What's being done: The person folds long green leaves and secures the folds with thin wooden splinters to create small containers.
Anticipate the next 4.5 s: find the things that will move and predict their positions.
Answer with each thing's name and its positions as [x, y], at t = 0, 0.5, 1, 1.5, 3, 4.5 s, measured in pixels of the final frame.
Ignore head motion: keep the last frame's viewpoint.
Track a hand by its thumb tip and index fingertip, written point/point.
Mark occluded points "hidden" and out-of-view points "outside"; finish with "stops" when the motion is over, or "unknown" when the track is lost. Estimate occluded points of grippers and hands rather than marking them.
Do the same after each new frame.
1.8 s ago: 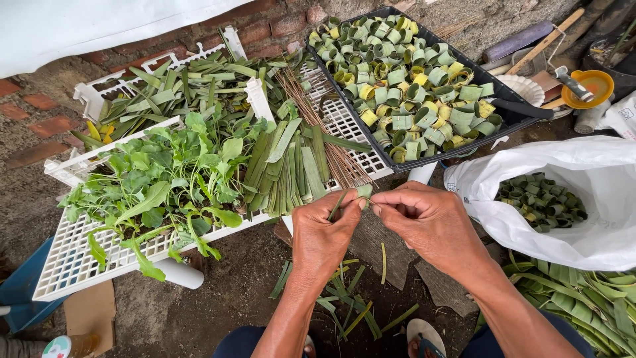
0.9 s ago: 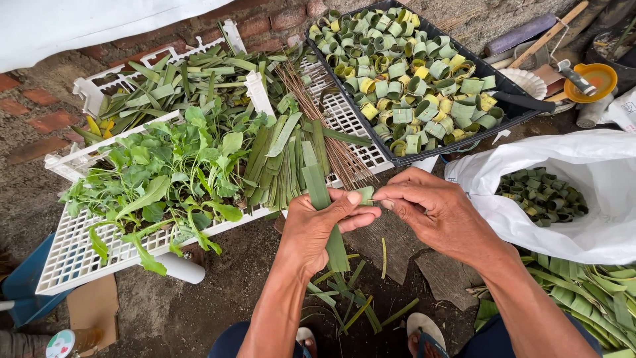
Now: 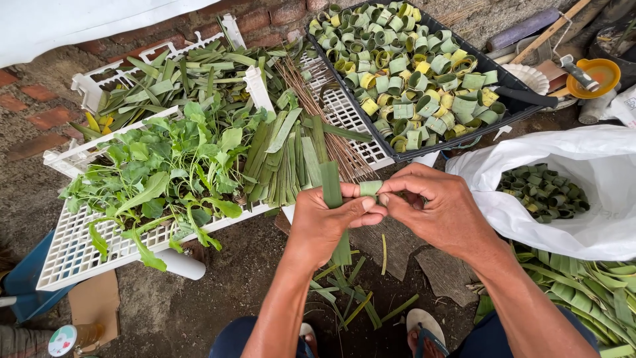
rolled green leaf ring: [370, 188] [358, 183] [370, 174] [383, 123] stops
green leaf strip: [335, 207] [328, 205] [333, 203] [349, 200] [352, 195] [346, 162]
thin wooden splinter: [381, 196] [374, 177] hidden hidden hidden hidden
left hand: [377, 202]/[378, 196] [359, 189]/[361, 187] [365, 184]/[367, 176] [351, 192]/[355, 166] [343, 200]/[349, 212] [381, 180]/[379, 190]
right hand: [383, 199]/[377, 193] [388, 186]/[377, 182] [383, 183]/[379, 186] [411, 141]/[414, 117] [389, 168]/[382, 145] [396, 184]/[387, 159]

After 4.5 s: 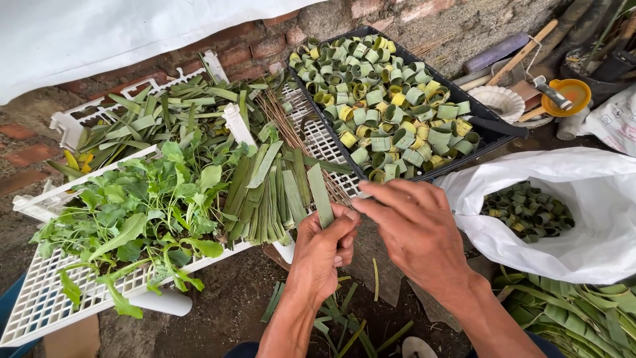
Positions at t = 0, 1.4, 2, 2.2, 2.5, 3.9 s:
green leaf strip: [322, 199] [340, 239] [350, 215] [344, 223] [341, 223] [339, 226]
left hand: [357, 216]/[355, 226] [341, 222]/[348, 232] [333, 224]/[343, 232] [329, 225]/[327, 201] [333, 228]/[329, 197] [339, 231]/[344, 226]
right hand: [372, 220]/[360, 197] [359, 212]/[355, 190] [359, 211]/[355, 198] [353, 224]/[348, 215] [341, 227]/[348, 226] [356, 225]/[347, 209]

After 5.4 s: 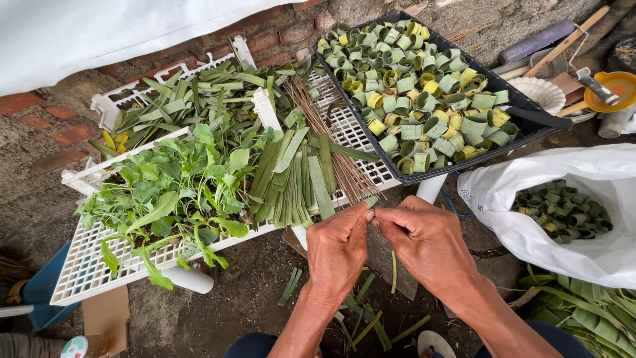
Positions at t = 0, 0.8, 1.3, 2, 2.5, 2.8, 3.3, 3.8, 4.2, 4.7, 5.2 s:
green leaf strip: [370, 203] [376, 216] [371, 225] [385, 206] [379, 159] [411, 83] hidden hidden hidden hidden hidden
thin wooden splinter: [375, 216] [391, 224] [384, 231] [395, 214] hidden hidden hidden [494, 252] [470, 249] [432, 258] [411, 241]
left hand: [367, 216]/[369, 202] [379, 222]/[376, 220] [374, 231]/[375, 229] [388, 219]/[389, 213] [377, 168]/[382, 173] [400, 90]/[405, 79] [274, 124]/[278, 124] [286, 183]/[289, 192] [315, 192]/[298, 207] [321, 219]/[322, 225] [314, 228]/[316, 231]
right hand: [382, 224]/[374, 207] [401, 221]/[387, 213] [393, 223]/[380, 225] [397, 217]/[391, 206] [438, 216]/[423, 220] [541, 273]/[512, 281] outside/[524, 330] [512, 258]/[499, 245] [484, 260]/[475, 247] [452, 269]/[436, 257] [421, 240]/[408, 236]

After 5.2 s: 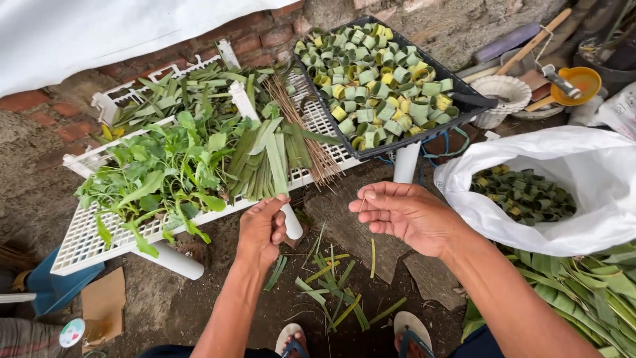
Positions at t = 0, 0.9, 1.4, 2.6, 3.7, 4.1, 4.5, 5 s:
green leaf strip: [277, 167] [304, 174] [295, 176] [294, 182] [274, 169] [292, 177] [309, 189] [313, 184]
green leaf strip: [277, 169] [295, 170] [287, 180] [292, 184] [273, 170] [290, 178] [307, 191] [293, 188]
thin wooden splinter: [360, 199] [343, 178] [335, 168] [322, 176] [314, 155] [330, 165] [329, 164] hidden
left hand: [284, 196]/[287, 201] [304, 165]/[322, 161] [301, 173]/[308, 164] [314, 182]/[318, 187] [305, 163]/[308, 162] [322, 170]/[324, 169] [316, 176]/[326, 167] [312, 183]/[317, 184]
right hand: [366, 196]/[358, 196] [315, 204]/[312, 212] [352, 171]/[347, 169] [335, 175]/[330, 172] unknown

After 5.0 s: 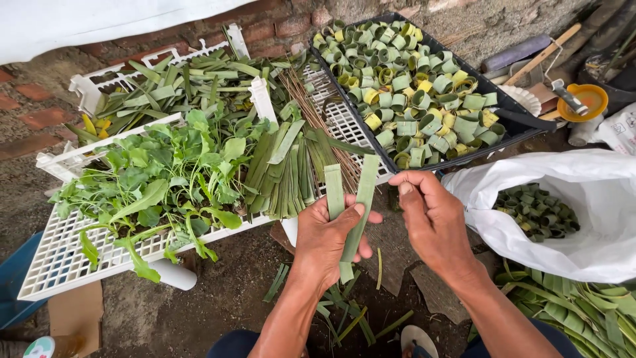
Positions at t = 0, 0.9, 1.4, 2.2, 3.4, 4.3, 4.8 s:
green leaf strip: [361, 207] [375, 200] [378, 206] [378, 209] [375, 207] [373, 196] [375, 201]
green leaf strip: [337, 211] [338, 195] [352, 210] [348, 205] [334, 200] [353, 212] [369, 221]
left hand: [361, 207]/[363, 206] [363, 203]/[365, 185] [367, 213]/[375, 183] [380, 219]/[378, 213] [372, 209]/[369, 196] [369, 202]/[368, 191] [369, 214]/[379, 203]
right hand: [404, 193]/[392, 179] [385, 206]/[381, 195] [382, 205]/[384, 196] [382, 205]/[382, 204] [389, 200]/[376, 192] [384, 219]/[387, 204] [381, 220]/[380, 208]

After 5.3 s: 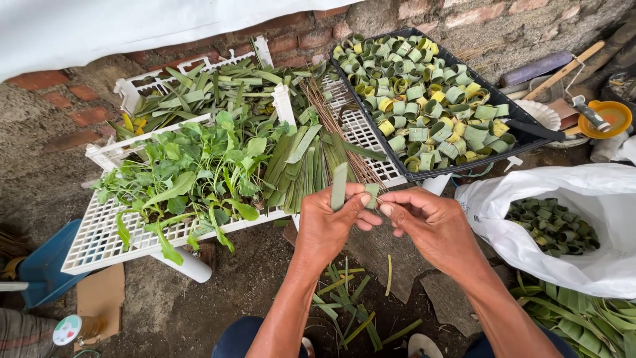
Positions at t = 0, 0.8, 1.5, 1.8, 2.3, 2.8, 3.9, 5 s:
green leaf strip: [372, 195] [383, 217] [398, 203] [396, 197] [396, 180] [371, 166] hidden hidden
green leaf strip: [339, 188] [348, 220] [362, 214] [365, 191] [380, 191] [340, 171] [255, 185] [276, 164]
left hand: [369, 200]/[374, 192] [383, 226]/[382, 219] [401, 219]/[404, 207] [396, 210]/[396, 206] [388, 187]/[392, 182] [370, 176]/[373, 172] [256, 172]/[271, 157] [279, 170]/[299, 164]
right hand: [386, 213]/[380, 202] [400, 218]/[389, 220] [410, 213]/[405, 205] [406, 209]/[402, 200] [403, 189]/[397, 181] [387, 190]/[390, 174] [445, 153]/[442, 148] [383, 197]/[383, 194]

